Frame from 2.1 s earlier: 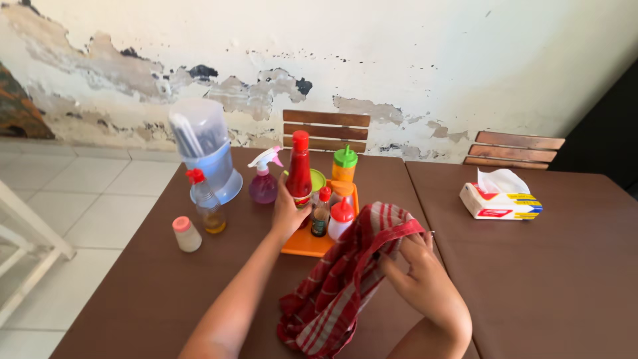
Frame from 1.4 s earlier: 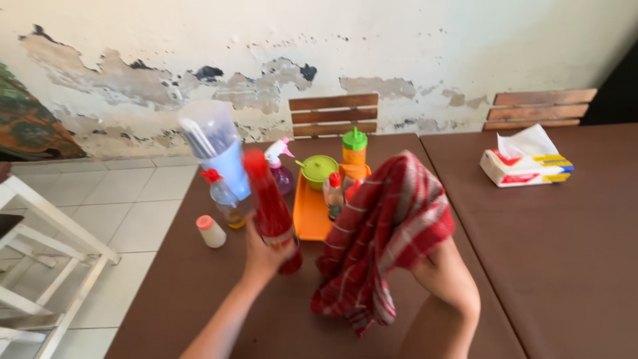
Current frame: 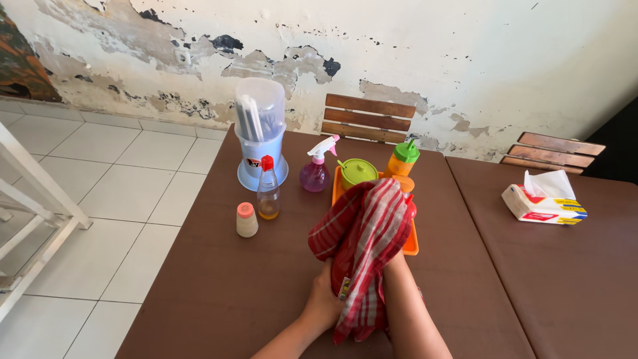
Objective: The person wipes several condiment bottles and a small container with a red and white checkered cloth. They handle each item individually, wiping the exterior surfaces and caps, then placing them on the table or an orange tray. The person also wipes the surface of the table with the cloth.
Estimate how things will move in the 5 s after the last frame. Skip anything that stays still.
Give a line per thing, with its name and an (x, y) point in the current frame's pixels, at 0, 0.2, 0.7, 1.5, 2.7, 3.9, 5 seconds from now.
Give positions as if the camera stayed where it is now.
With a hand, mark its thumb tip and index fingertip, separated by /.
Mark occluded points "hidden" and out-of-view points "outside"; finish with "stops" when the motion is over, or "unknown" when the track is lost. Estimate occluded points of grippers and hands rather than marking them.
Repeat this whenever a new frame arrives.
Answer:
red and white checkered cloth: (371, 244) (369, 241) (361, 250) (372, 274) (368, 291) (363, 291) (390, 297)
large red sauce bottle: (345, 259) (346, 261) (348, 255) (351, 247) (371, 252) (375, 253) (383, 262)
left hand: (366, 292)/(346, 256) (366, 295)/(348, 256) (334, 269)/(350, 264) (358, 305)/(347, 256) (364, 305)/(351, 261) (356, 288)/(354, 267) (374, 339)/(355, 298)
right hand: (377, 196)/(383, 181) (380, 200)/(384, 186) (374, 201)/(369, 197) (360, 214)/(366, 201) (365, 265)/(360, 243) (360, 260)/(368, 241) (389, 269)/(392, 249)

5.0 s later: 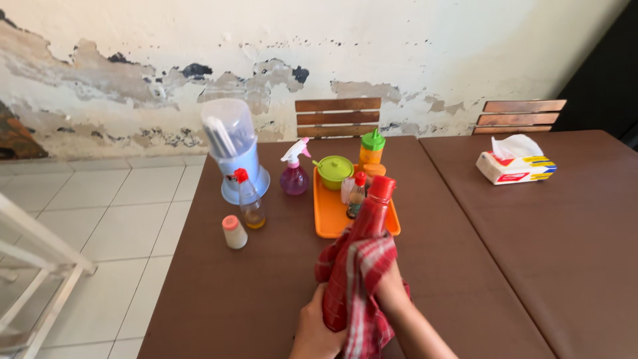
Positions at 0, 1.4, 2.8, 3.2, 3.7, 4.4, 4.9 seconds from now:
red and white checkered cloth: (367, 279) (379, 322) (378, 317) (378, 312) (358, 299) (431, 240) (437, 227)
large red sauce bottle: (357, 249) (382, 281) (333, 302) (341, 318) (246, 268) (194, 243) (200, 230)
left hand: (358, 320)/(338, 287) outside/(335, 308) (345, 307)/(334, 293) (354, 320)/(343, 301) (254, 245)/(253, 232) (189, 202)/(155, 192) (348, 210)/(335, 187)
right hand: (362, 254)/(364, 236) (374, 298)/(369, 274) (345, 292)/(334, 284) (338, 287)/(324, 284) (384, 231)/(370, 237) (505, 181)/(483, 172) (523, 179)/(502, 161)

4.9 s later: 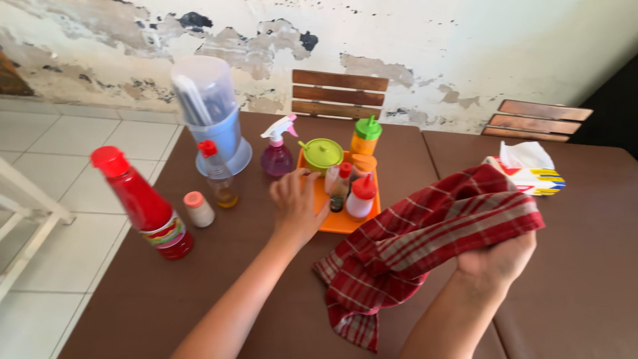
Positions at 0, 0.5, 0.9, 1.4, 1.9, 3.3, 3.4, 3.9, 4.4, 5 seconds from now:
red and white checkered cloth: (419, 239) (414, 239) (399, 236) (384, 235) (384, 239) (355, 256) (349, 253) (350, 262) (349, 253) (358, 263)
small glass bottle with green label and red cap: (340, 188) (334, 181) (356, 228) (353, 246) (353, 240) (355, 225) (349, 219) (348, 241) hidden hidden
left hand: (327, 202)/(314, 175) (338, 197)/(323, 180) (351, 247)/(356, 230) (358, 268)/(350, 228) (358, 268)/(348, 236) (338, 265)/(349, 226) (333, 258)/(345, 219) (338, 262)/(350, 248) (338, 251)/(347, 225) (340, 259)/(334, 225)
right hand: (527, 202)/(508, 175) (511, 205)/(498, 189) (423, 197)/(412, 181) (383, 194)/(391, 177) (380, 193)/(381, 186) (385, 222)/(390, 199) (403, 220)/(397, 201) (378, 213)/(369, 200) (378, 198)/(377, 185) (365, 221)/(369, 210)

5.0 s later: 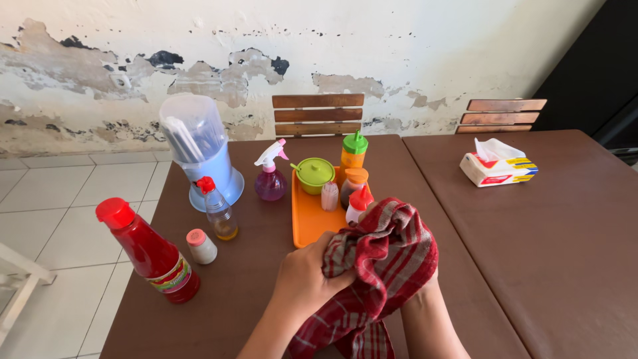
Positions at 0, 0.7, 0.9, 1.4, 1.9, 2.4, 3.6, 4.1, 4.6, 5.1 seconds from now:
red and white checkered cloth: (374, 274) (363, 280) (364, 274) (357, 268) (370, 272) (380, 274) (359, 278) (337, 281) (339, 290) (360, 282)
small glass bottle with green label and red cap: hidden (369, 255) (366, 246) hidden hidden hidden (365, 260) (349, 239) (350, 243) (368, 251)
left hand: (356, 274)/(344, 241) (347, 285)/(358, 273) (347, 278)/(358, 262) (353, 266)/(341, 244) (362, 284)/(356, 254) (361, 292)/(364, 255) (331, 267)/(345, 259) (322, 259)/(330, 247) (335, 259)/(349, 247) (355, 284)/(356, 281)
right hand: (374, 233)/(375, 222) (390, 227)/(374, 215) (381, 226)/(375, 208) (375, 224)/(384, 218) (401, 219)/(391, 208) (409, 223)/(390, 214) (389, 216)/(358, 220) (354, 263)/(347, 224) (355, 269)/(343, 227) (379, 241)/(345, 240)

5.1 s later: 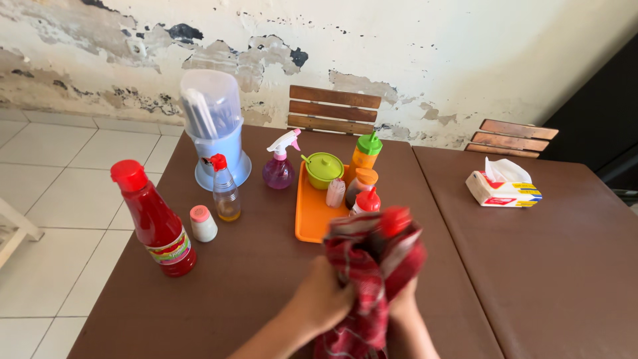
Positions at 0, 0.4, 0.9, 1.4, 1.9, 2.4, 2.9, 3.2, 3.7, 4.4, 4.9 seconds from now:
red and white checkered cloth: (365, 279) (350, 283) (370, 273) (339, 270) (333, 273) (347, 279) (324, 334) (335, 332) (390, 281) (446, 268) (481, 250)
small glass bottle with green label and red cap: (377, 249) (370, 253) (398, 221) (372, 251) (367, 243) (382, 214) (345, 277) (345, 277) (242, 197) (248, 212) (248, 212)
left hand: (360, 281)/(360, 278) (337, 276)/(348, 253) (377, 279)/(378, 248) (339, 245)/(346, 234) (344, 254)/(349, 238) (314, 240)/(314, 203) (350, 269)/(354, 244) (351, 274)/(356, 243) (255, 198)/(238, 187) (282, 209)/(250, 179) (410, 275)/(415, 256)
right hand: (390, 240)/(354, 236) (377, 255)/(378, 257) (392, 249)/(395, 220) (345, 257)/(346, 243) (343, 253)/(346, 230) (378, 236)/(374, 209) (326, 253)/(323, 237) (331, 247)/(327, 236) (443, 223)/(441, 235) (535, 235)/(519, 236) (587, 246)/(556, 207)

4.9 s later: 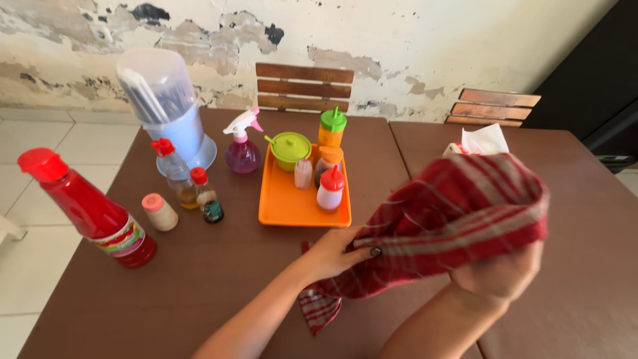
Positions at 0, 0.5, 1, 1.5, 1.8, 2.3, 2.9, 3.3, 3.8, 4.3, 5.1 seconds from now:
red and white checkered cloth: (439, 224) (441, 242) (441, 234) (401, 223) (399, 229) (413, 210) (424, 235) (326, 266) (327, 263) (293, 265) (324, 248)
translucent squeeze bottle with red cap: (330, 188) (338, 189) (339, 183) (288, 262) (280, 276) (280, 276) (280, 276) (280, 276) (254, 278) (272, 258) (317, 227)
left hand: (372, 253)/(380, 234) (335, 175)/(330, 165) (338, 169)/(334, 165) (291, 238)/(285, 232) (314, 240)/(298, 204) (355, 152)/(354, 148) (266, 232)/(251, 203) (215, 254)/(208, 229) (213, 261)/(207, 242) (245, 285)/(253, 260) (308, 253)/(292, 198)
right hand: (538, 215)/(510, 175) (551, 211)/(529, 185) (531, 202)/(514, 179) (473, 187)/(452, 164) (484, 187)/(459, 160) (552, 211)/(527, 173) (482, 198)/(465, 164) (327, 263)/(312, 215) (266, 269)/(268, 228) (316, 196)/(306, 173) (349, 230)/(343, 182)

